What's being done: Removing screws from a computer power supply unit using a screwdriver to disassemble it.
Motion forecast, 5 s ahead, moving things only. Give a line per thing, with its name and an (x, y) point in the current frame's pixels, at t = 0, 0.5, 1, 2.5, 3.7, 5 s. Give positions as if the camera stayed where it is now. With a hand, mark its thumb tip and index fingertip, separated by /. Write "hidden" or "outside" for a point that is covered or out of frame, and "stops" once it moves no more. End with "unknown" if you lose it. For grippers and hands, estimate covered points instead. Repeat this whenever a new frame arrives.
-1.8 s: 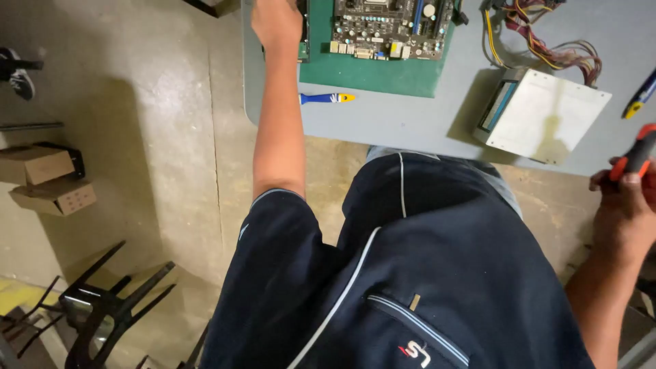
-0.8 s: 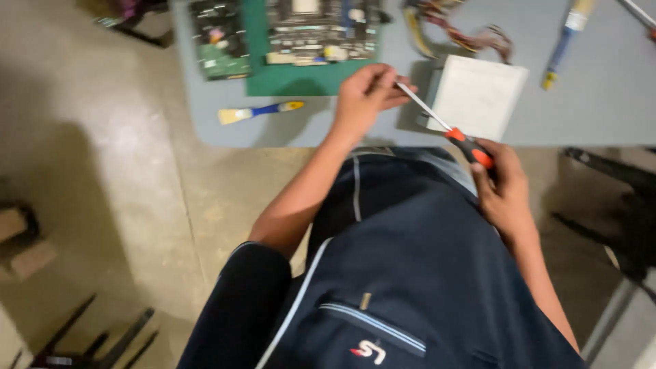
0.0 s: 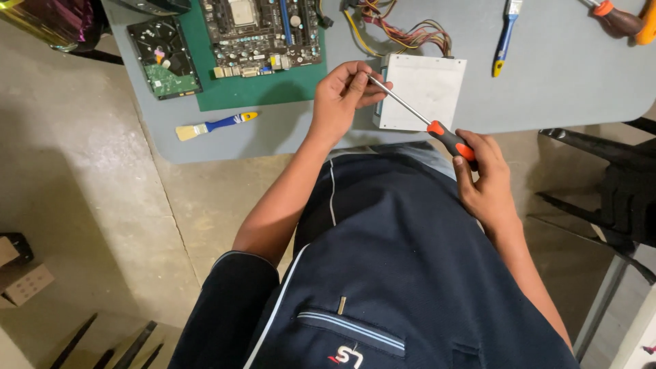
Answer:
screwdriver with black and orange handle: (437, 129) (462, 110) (471, 82) (458, 68) (474, 76) (432, 52)
left hand: (365, 77)/(371, 75) (379, 59)/(386, 57) (368, 66)/(363, 44) (386, 59)/(403, 41) (393, 63)/(395, 61) (397, 62)/(390, 68)
right hand: (458, 158)/(458, 134) (481, 135)/(490, 117) (491, 101)/(502, 81) (478, 83)/(484, 60) (499, 91)/(505, 72) (446, 45)/(471, 58)

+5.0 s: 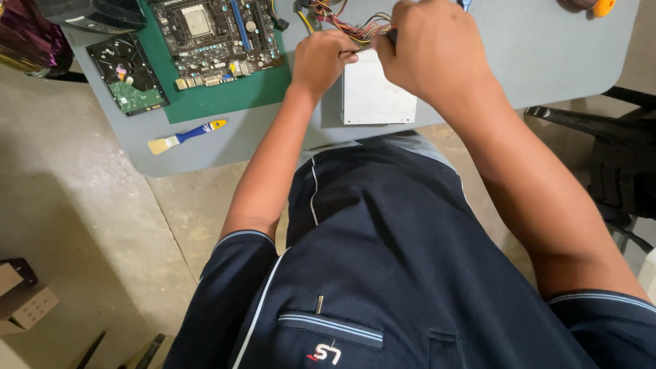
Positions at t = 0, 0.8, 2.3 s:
screwdriver with black and orange handle: (377, 42) (366, 26) (361, 35)
left hand: (355, 56)/(349, 62) (371, 50)/(371, 29) (368, 51)/(367, 60)
right hand: (389, 35)/(416, 45) (373, 26)/(394, 19) (416, 23)/(401, 45)

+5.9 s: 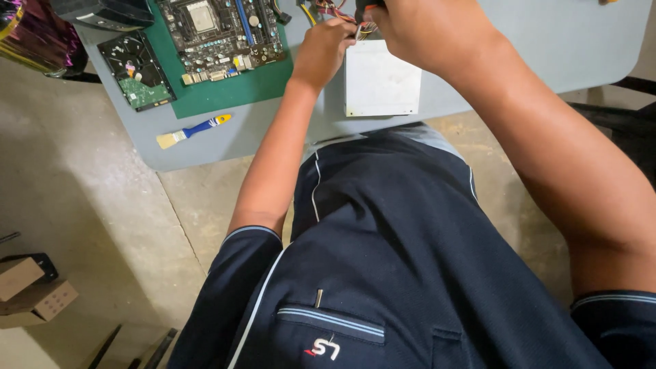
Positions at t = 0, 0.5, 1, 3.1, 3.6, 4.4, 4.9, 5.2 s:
screwdriver with black and orange handle: hidden hidden (370, 10) (373, 21) (370, 23) (464, 44) (480, 51) (449, 56)
left hand: (352, 41)/(356, 34) (343, 45)/(355, 44) (348, 45)/(356, 39) (369, 31)/(365, 40) (357, 40)/(347, 40) (364, 41)/(369, 41) (348, 61)/(346, 52) (363, 50)/(355, 31)

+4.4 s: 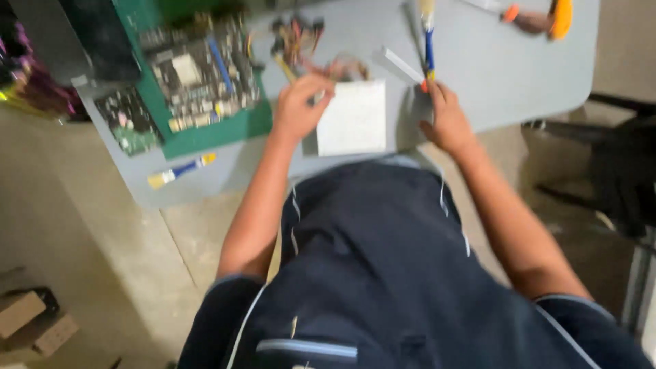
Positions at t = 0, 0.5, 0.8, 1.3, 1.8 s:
screwdriver with black and orange handle: (423, 86) (437, 92) (397, 107) (361, 101) (380, 99)
left hand: (326, 92)/(330, 92) (312, 110)/(309, 103) (328, 98)/(320, 82) (329, 96)/(329, 87) (330, 102)/(340, 91)
right hand: (418, 127)/(425, 81) (435, 98)/(435, 85) (403, 114)/(403, 101) (366, 107)/(362, 99) (380, 104)/(379, 93)

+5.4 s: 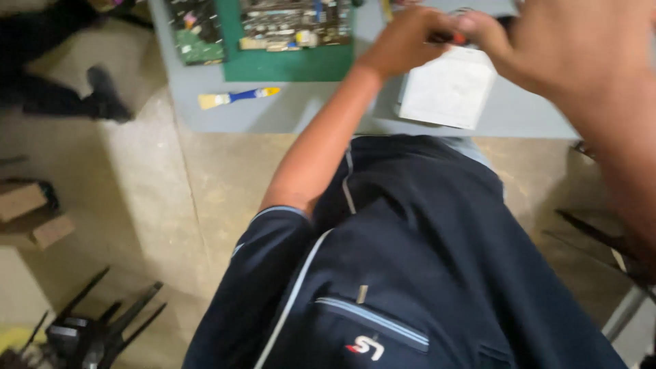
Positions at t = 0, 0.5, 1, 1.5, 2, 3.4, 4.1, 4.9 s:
screwdriver with black and orange handle: (461, 37) (495, 97) (556, 116) (523, 136) (527, 139) (630, 99) (624, 83) (644, 73)
left hand: (447, 45)/(450, 47) (450, 68)/(461, 69) (283, 27)/(297, 0) outside outside (517, 53)/(519, 56) (518, 63)/(524, 55) (501, 71)/(510, 38)
right hand: (455, 26)/(549, 27) (483, 81)/(513, 29) (554, 159)/(569, 125) (516, 169)/(532, 141) (525, 170)/(533, 141) (648, 129)/(644, 94) outside outside/(652, 93)

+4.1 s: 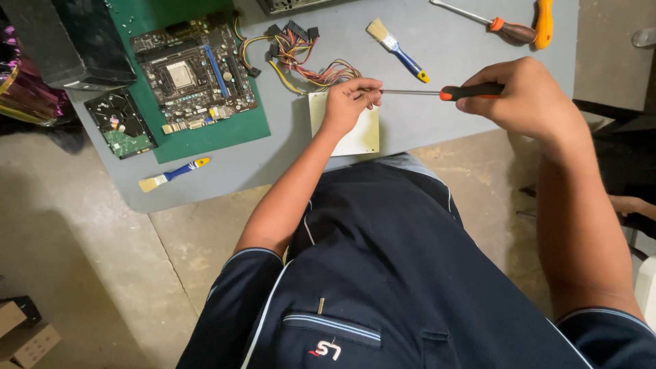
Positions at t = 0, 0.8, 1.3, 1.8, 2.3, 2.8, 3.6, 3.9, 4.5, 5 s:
screwdriver with black and orange handle: (448, 93) (444, 88) (425, 90) (418, 88) (379, 87) (373, 87) (381, 78) (396, 63) (401, 72) (404, 64)
left hand: (379, 93)/(381, 85) (371, 101)/(366, 76) (374, 91)/(376, 81) (374, 89)/(373, 86) (380, 92)/(375, 89) (387, 94)/(381, 86) (381, 79)/(374, 81) (385, 86)/(385, 72) (366, 89)/(367, 89) (365, 87)/(364, 88)
right hand: (463, 103)/(462, 99) (457, 100)/(458, 100) (434, 101)/(432, 99) (428, 99)/(427, 94) (406, 97)/(401, 68) (375, 74)/(425, 93) (392, 118)/(375, 66) (391, 76)/(396, 57) (394, 77)/(402, 62) (394, 69)/(406, 51)

